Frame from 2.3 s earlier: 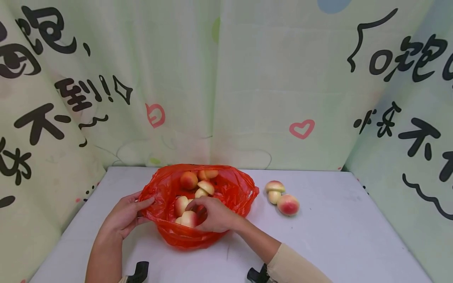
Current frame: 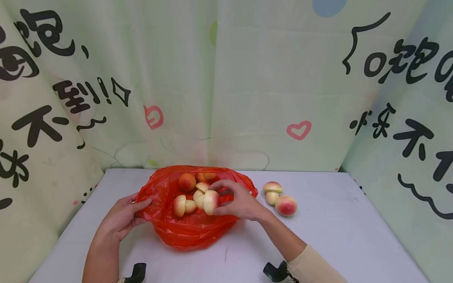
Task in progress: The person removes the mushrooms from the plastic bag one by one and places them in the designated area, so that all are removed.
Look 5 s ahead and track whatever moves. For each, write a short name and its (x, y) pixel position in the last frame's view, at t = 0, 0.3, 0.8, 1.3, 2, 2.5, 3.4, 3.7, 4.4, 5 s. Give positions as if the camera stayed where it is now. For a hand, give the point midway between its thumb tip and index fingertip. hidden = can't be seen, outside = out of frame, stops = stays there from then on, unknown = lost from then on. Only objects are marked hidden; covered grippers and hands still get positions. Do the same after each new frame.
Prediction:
toy mushroom with red-tinted cap: (209, 202) (214, 201) (219, 201) (227, 200) (237, 199) (247, 196) (270, 196) (273, 201) (273, 207) (272, 212)
right hand: (217, 199) (222, 198) (227, 197) (236, 197) (246, 196) (255, 195) (279, 195) (281, 199) (281, 206) (278, 209)

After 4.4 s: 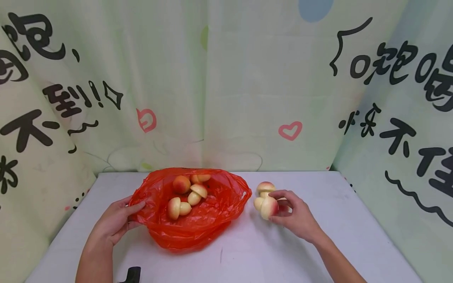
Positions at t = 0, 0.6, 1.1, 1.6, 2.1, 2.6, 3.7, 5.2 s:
toy mushroom with red-tinted cap: (267, 207) (266, 211) (265, 213) (265, 213) (264, 215) (264, 217) (265, 217) (260, 214)
right hand: (274, 206) (272, 208) (269, 210) (269, 212) (269, 214) (270, 214) (269, 214) (241, 189)

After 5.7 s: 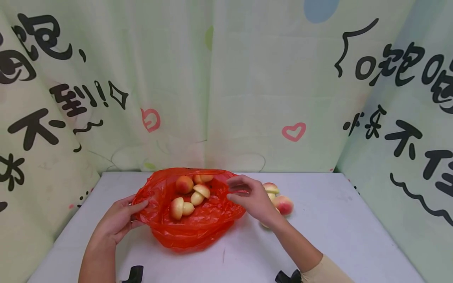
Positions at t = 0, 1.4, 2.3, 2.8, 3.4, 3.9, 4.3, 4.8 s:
right hand: (233, 188) (211, 188) (203, 191) (200, 192) (200, 193) stops

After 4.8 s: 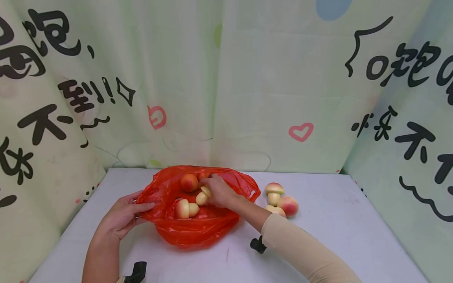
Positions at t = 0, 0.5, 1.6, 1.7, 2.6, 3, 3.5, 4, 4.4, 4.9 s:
toy mushroom with red-tinted cap: (203, 196) (205, 196) (211, 195) (212, 195) (222, 193) (228, 191) (237, 190) (247, 188) (256, 182) (271, 178)
right hand: (207, 193) (209, 194) (214, 193) (215, 193) (225, 192) (232, 190) (240, 188) (249, 186) (259, 181) (274, 176)

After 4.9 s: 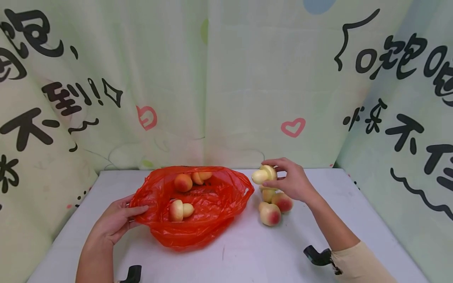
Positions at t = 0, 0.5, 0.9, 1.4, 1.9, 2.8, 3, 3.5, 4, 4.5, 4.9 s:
toy mushroom with red-tinted cap: (265, 175) (277, 177) (286, 178) (292, 181) (293, 185) (292, 186) (291, 186) (289, 185) stops
right hand: (268, 173) (280, 174) (288, 176) (295, 177) (296, 181) (295, 183) (294, 182) (292, 182) (292, 182) (292, 180) (292, 173)

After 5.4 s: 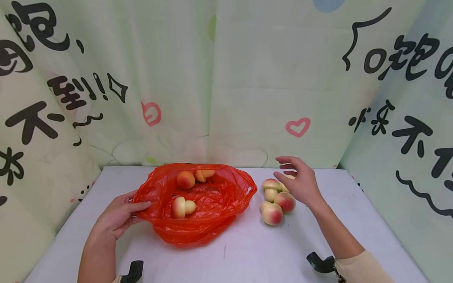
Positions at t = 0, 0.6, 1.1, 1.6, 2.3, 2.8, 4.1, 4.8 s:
right hand: (281, 165) (258, 166) (238, 170) (217, 176) (200, 187) (189, 197) (185, 205) (184, 206)

